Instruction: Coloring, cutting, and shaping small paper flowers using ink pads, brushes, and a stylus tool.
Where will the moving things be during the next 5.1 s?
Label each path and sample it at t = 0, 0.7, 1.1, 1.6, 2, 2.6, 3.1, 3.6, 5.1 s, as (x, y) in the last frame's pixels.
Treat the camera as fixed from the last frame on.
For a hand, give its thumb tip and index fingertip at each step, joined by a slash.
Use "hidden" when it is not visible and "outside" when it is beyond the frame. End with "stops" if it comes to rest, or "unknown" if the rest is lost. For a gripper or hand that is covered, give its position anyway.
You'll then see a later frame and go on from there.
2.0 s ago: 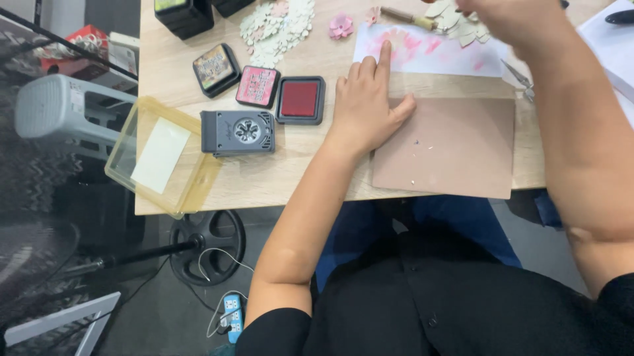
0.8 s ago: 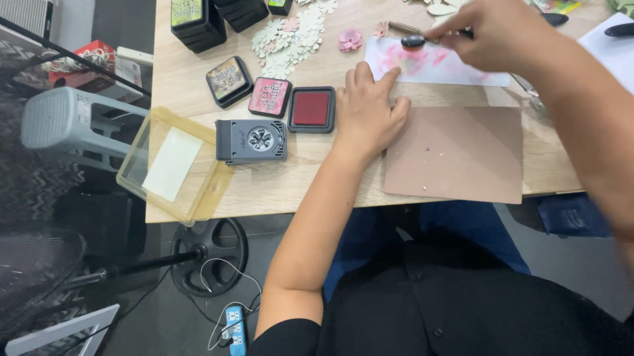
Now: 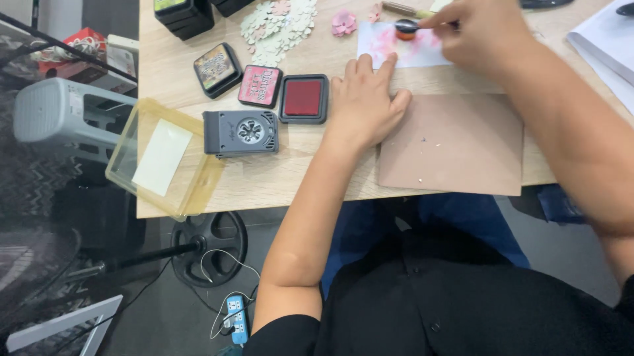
black oval blending brush: (436, 25) (335, 55) outside (435, 30) (430, 31) (438, 24) (439, 36) (440, 38) (418, 15)
right hand: (431, 34)/(417, 29) (341, 56)/(323, 67) outside/(417, 7) (447, 26)/(425, 27) (438, 33)/(416, 34) (446, 28)/(422, 28) (448, 37)/(429, 38) (450, 34)/(434, 34) (427, 22)/(404, 30)

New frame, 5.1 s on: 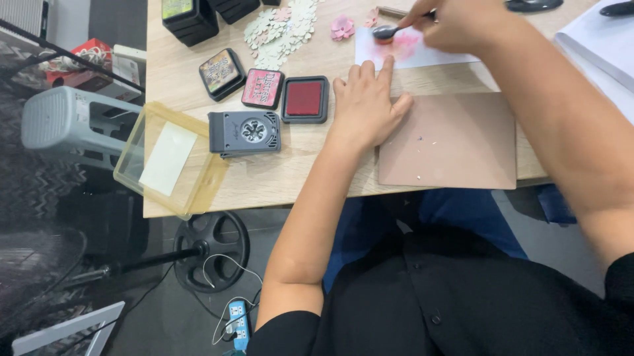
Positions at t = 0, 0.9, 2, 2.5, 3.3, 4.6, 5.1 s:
black oval blending brush: (414, 21) hidden (441, 7) outside hidden outside (341, 68)
small flat pink paper flower: (394, 50) (398, 33) (382, 19) (378, 24) (334, 40) (387, 20) (410, 87)
left hand: (409, 93)/(389, 55) (404, 94)/(396, 43) (386, 21)/(388, 27) (385, 30)/(384, 37) (333, 49)/(336, 43) (391, 25)/(392, 25) (407, 88)/(413, 82)
right hand: (422, 27)/(401, 35) (435, 1)/(444, 2) (425, 6)/outside (425, 0)/outside outside outside (342, 69)/(330, 73)

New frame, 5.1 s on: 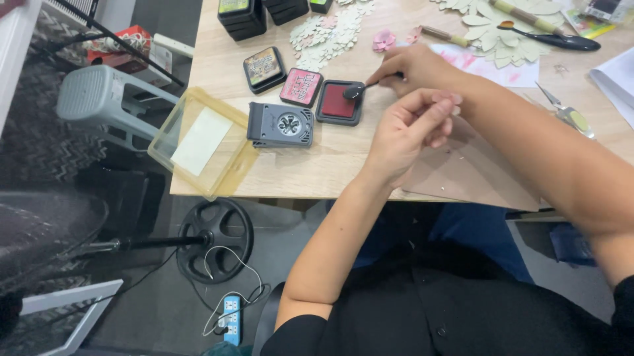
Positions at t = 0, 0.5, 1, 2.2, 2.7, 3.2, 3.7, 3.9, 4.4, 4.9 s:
black oval blending brush: (381, 80) outside (498, 17) (499, 24) (499, 18) (405, 59) (431, 31) (515, 14) (503, 31) (505, 35)
small flat pink paper flower: (453, 103) (428, 31) (442, 35) (435, 36) (434, 38) (488, 80) (458, 58) (443, 53) (445, 55) (449, 57)
left hand: (451, 104)/(456, 99) (429, 35)/(429, 38) (441, 36)/(435, 46) (438, 38)/(431, 48) (437, 39)/(430, 49) (483, 79)/(487, 82) (456, 60)/(459, 64) (447, 56)/(440, 61) (446, 54)/(444, 58) (449, 55)/(447, 59)
right hand: (383, 81)/(370, 84) (469, 7)/(466, 8) (474, 18)/(478, 20) (477, 21)/(483, 23) (478, 21)/(484, 22) (400, 62)/(395, 57) (428, 37)/(418, 34) (485, 20)/(488, 19) (477, 40)/(479, 36) (480, 41)/(479, 37)

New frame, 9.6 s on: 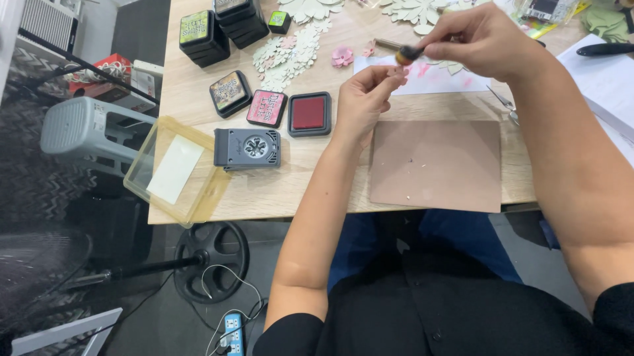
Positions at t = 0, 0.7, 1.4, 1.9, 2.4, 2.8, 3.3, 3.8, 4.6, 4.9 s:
black oval blending brush: (443, 43) (447, 36) (446, 44) (444, 47) (445, 45) (442, 45) (419, 68) (423, 62) (413, 62) (412, 58)
small flat pink paper flower: (399, 74) (404, 80) (404, 80) (403, 80) (405, 80) (389, 82) (388, 83) (386, 82) stops
left hand: (402, 74)/(401, 74) (407, 79)/(404, 75) (407, 79)/(405, 81) (406, 79)/(407, 82) (407, 79)/(407, 80) (394, 83)/(391, 74) (383, 103)/(382, 90) (368, 112)/(380, 87) stops
right hand: (425, 52)/(421, 47) (428, 44)/(426, 38) (423, 56)/(421, 49) (425, 57)/(423, 51) (426, 52)/(423, 47) (430, 47)/(425, 46) (415, 67)/(403, 65) (414, 64)/(404, 62) (413, 61)/(400, 60) (410, 59)/(393, 57)

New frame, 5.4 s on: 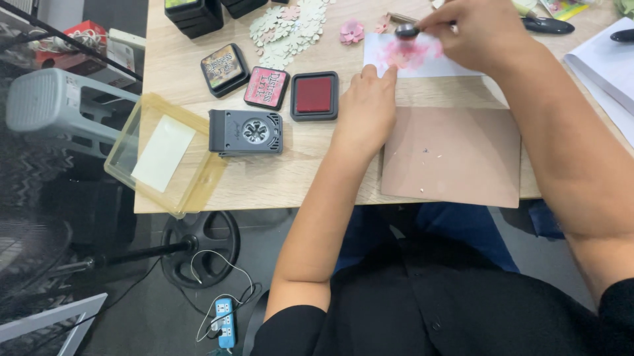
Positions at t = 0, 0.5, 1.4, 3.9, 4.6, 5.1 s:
black oval blending brush: (439, 25) (594, 14) (562, 74) (549, 63) hidden hidden
small flat pink paper flower: (398, 60) (396, 62) (454, 136) (404, 7) outside (404, 1)
black-handled scissors: hidden hidden hidden outside (449, 46) (447, 42)
left hand: (377, 95)/(392, 67) (388, 84)/(386, 72) (438, 150)/(442, 135) (399, 10)/(395, 0) (386, 7)/(382, 1) (397, 8)/(395, 0)
right hand: (433, 22)/(420, 22) (598, 25)/(577, 20) (546, 67)/(542, 60) outside (452, 73)/(446, 58) (451, 71)/(447, 56)

